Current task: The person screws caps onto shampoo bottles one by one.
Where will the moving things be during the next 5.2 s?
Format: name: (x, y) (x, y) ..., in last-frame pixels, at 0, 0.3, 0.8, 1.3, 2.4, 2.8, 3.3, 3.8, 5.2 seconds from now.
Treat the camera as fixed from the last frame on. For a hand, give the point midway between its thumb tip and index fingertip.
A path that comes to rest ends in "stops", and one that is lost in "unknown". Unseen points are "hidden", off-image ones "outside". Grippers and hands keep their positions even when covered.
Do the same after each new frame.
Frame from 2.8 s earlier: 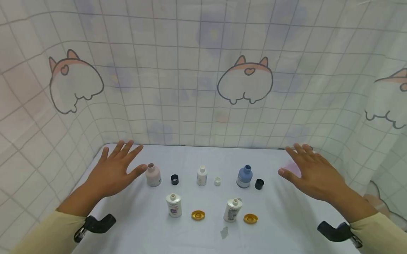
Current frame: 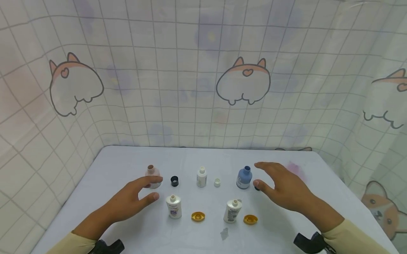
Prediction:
left hand: (162, 186) (165, 190) (171, 197) (174, 200) (176, 202) stops
right hand: (253, 173) (251, 175) (248, 179) (248, 184) (240, 191) (237, 193) (231, 196) (224, 200) (210, 216)

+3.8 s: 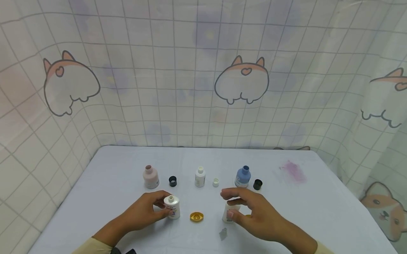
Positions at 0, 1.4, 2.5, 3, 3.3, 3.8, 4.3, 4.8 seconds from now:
right hand: (223, 200) (208, 216) (198, 219) (196, 216) (195, 213) stops

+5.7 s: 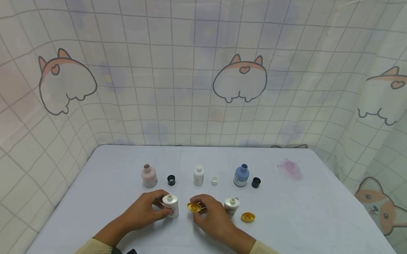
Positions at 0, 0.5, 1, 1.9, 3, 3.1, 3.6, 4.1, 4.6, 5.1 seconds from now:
gold oval bottle cap: (194, 207) (192, 204) (191, 202) (190, 199) (187, 196) (186, 195) (182, 193) (178, 193) (176, 192) (174, 193)
right hand: (192, 204) (190, 202) (191, 200) (188, 196) (186, 193) (185, 192) (180, 190) (177, 190) (175, 190) (173, 191)

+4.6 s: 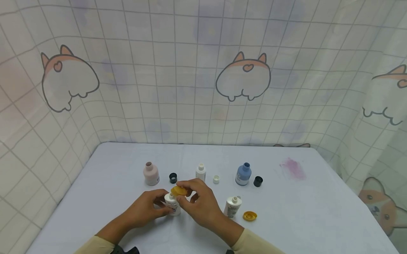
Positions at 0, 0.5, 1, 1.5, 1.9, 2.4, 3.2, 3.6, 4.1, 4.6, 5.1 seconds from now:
gold oval bottle cap: (179, 190) (177, 191) (174, 192) (173, 192) (172, 194) stops
right hand: (177, 188) (175, 189) (172, 190) (171, 190) (170, 191) (170, 192) (175, 190) (173, 192) (175, 194) stops

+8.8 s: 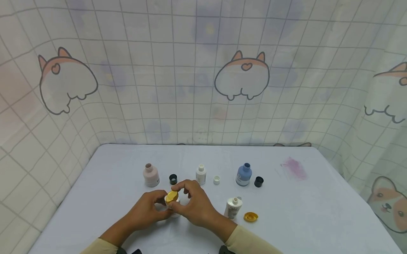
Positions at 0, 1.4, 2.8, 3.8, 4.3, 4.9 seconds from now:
small white oval shampoo bottle: (172, 205) (172, 206) (170, 204) (158, 197) (152, 195) (146, 193)
gold oval bottle cap: (172, 196) (172, 196) (168, 194) (155, 187) (150, 185) (143, 182)
left hand: (175, 203) (175, 204) (172, 200) (160, 194) (154, 193) (148, 191)
right hand: (172, 194) (171, 194) (180, 198) (183, 198) stops

